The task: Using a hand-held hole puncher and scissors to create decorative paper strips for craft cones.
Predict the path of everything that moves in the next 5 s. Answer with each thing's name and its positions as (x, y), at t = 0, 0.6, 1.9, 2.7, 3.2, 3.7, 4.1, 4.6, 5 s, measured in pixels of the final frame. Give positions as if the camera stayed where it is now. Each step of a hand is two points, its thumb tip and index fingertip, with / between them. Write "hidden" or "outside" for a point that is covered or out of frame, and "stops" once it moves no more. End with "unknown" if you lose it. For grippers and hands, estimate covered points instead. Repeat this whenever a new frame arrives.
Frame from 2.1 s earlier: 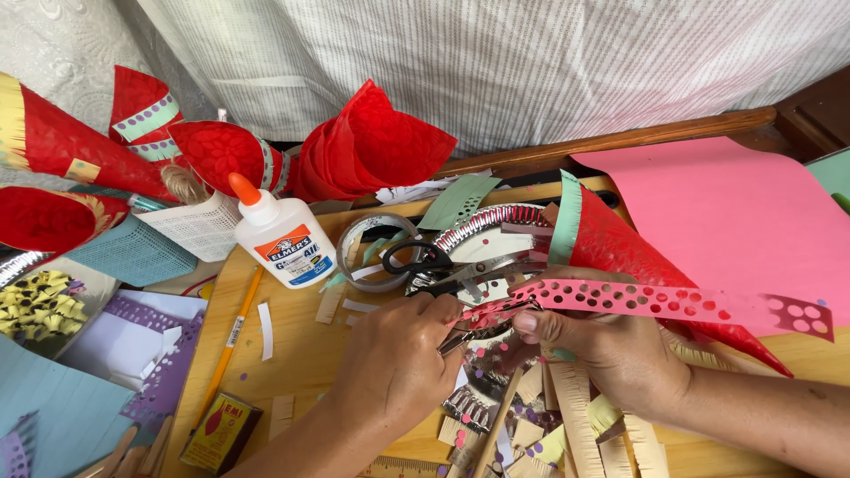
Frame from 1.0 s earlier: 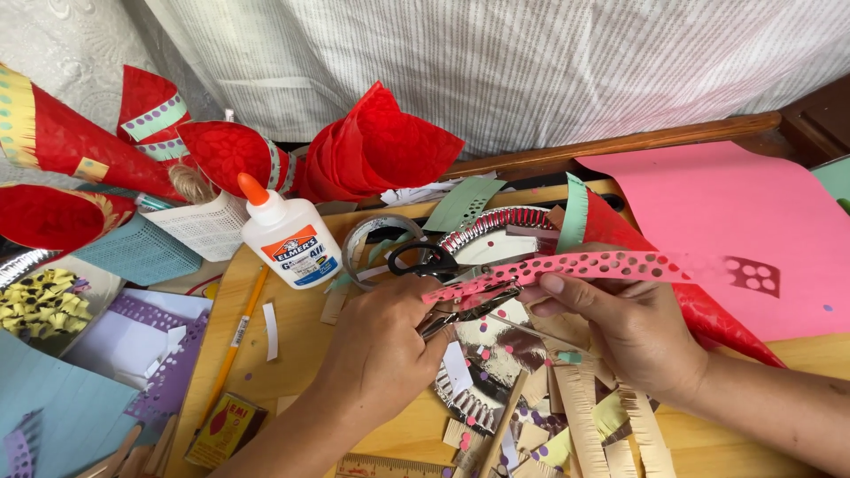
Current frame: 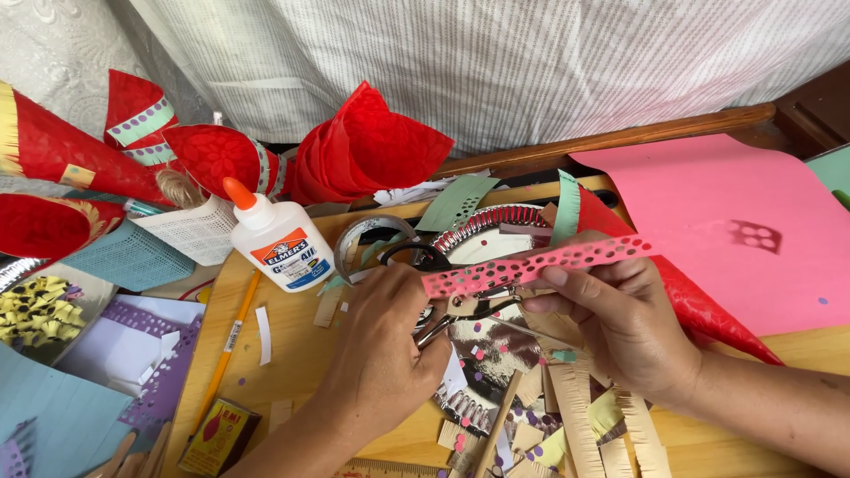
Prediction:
pink hole-punched paper strip: (598, 252) (619, 265) (626, 286) (627, 297) (633, 311) (628, 307) stops
metal hand-held hole puncher: (452, 313) (471, 332) (479, 325) stops
left hand: (439, 329)/(442, 300) (448, 347)/(449, 323) (474, 342)/(466, 323) (471, 349)/(459, 329) (458, 346)/(460, 321) (470, 355)/(458, 334) stops
right hand: (558, 275)/(542, 270) (529, 300)/(520, 289) (560, 263)/(495, 252) (557, 274)/(493, 263) (517, 331)/(492, 297) (512, 312)/(499, 310) (511, 309)/(492, 302) (509, 310)/(484, 293) (508, 311)/(483, 291)

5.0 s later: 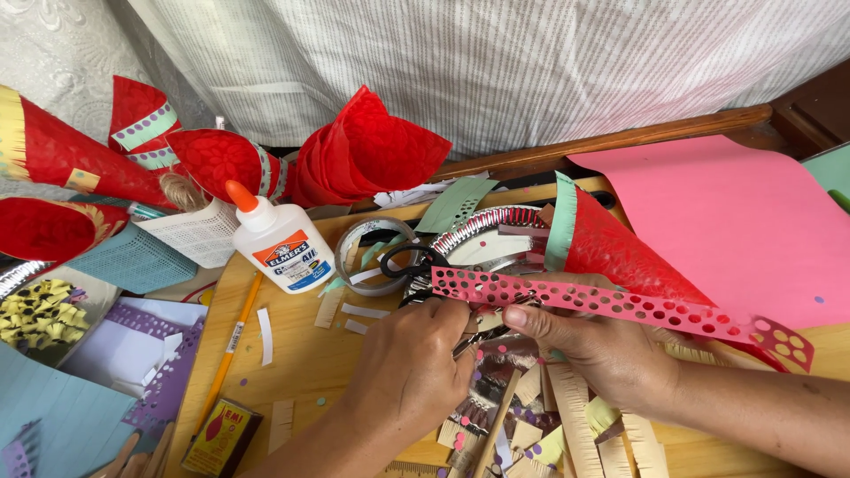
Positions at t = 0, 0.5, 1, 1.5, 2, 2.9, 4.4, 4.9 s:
pink hole-punched paper strip: (622, 305) (567, 265) (576, 250) (567, 257) (558, 269) (550, 280) (581, 297) (581, 298)
metal hand-held hole puncher: (481, 328) (451, 308) (445, 300) (455, 316) (465, 316) (468, 323) (478, 330) (478, 331)
left hand: (468, 354)/(455, 334) (440, 323)/(434, 313) (430, 326)/(425, 310) (448, 330)/(452, 296) (467, 327)/(459, 307) (457, 337)/(447, 315) (467, 355)/(453, 337) (468, 357)/(454, 336)
right hand: (506, 311)/(482, 292) (544, 273)/(540, 268) (555, 255)/(550, 250) (550, 269)/(543, 261) (543, 276)/(553, 269) (541, 288)/(552, 286) (507, 315)/(491, 316) (508, 318)/(494, 313)

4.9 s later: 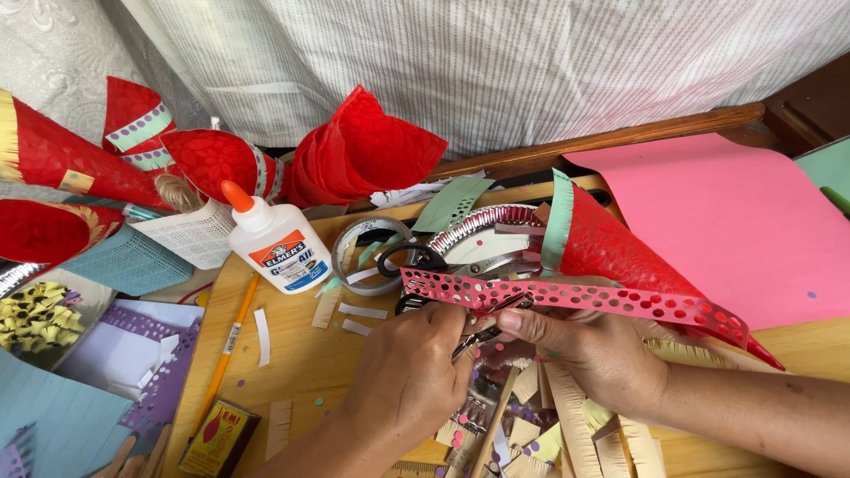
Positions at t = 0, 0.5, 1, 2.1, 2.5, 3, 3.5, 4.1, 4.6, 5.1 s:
pink hole-punched paper strip: (578, 296) (577, 297) (577, 288) (589, 207) (591, 208) (605, 227) (499, 305) (522, 353) (546, 390) (603, 415)
metal hand-held hole puncher: (475, 331) (475, 331) (468, 331) (436, 295) (436, 299) (408, 302) (401, 311) (388, 307) (427, 327) (442, 338)
left hand: (466, 356)/(452, 336) (467, 356)/(453, 334) (468, 345)/(448, 338) (453, 319)/(461, 315) (453, 320)/(459, 322) (437, 322)/(439, 324) (444, 317)/(446, 323) (443, 303)/(435, 323) (481, 328)/(484, 332) (495, 344)/(496, 349)
right hand: (506, 317)/(492, 312) (505, 318)/(497, 316) (506, 316)/(488, 308) (579, 200)/(563, 205) (579, 200)/(562, 212) (560, 244)/(551, 238) (541, 357)/(512, 341) (567, 283)/(528, 300) (500, 352)/(485, 318) (512, 344)/(490, 326)

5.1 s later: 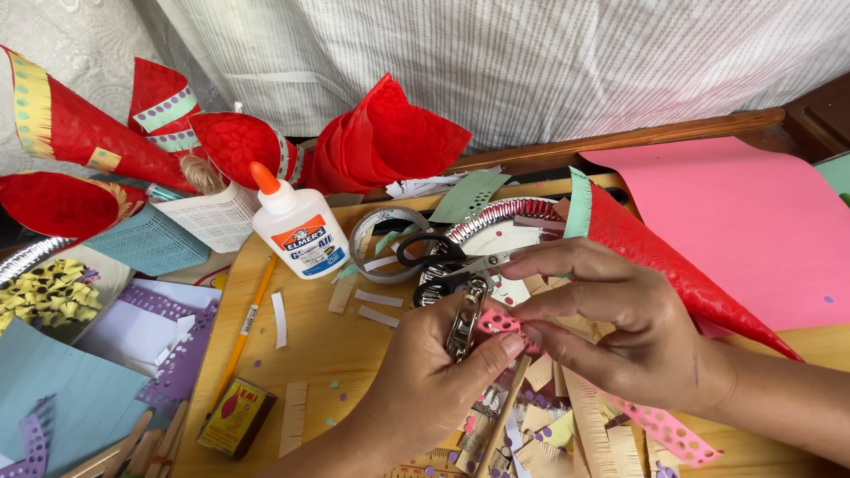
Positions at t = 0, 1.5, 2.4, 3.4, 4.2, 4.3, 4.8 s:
pink hole-punched paper strip: (624, 405) (517, 311) (516, 307) (514, 317) (512, 318) (511, 317) (513, 324)
left hand: (517, 333)/(516, 338) (505, 330)/(486, 351) (504, 326)/(495, 349) (502, 322)/(504, 336) (507, 328)/(500, 338) (513, 335)/(499, 340) (504, 329)/(485, 351)
right hand: (534, 333)/(513, 315) (520, 339)/(512, 338) (518, 329)/(512, 336) (521, 334)/(515, 328) (517, 329)/(513, 334) (516, 328)/(514, 337) (515, 336)/(517, 344)

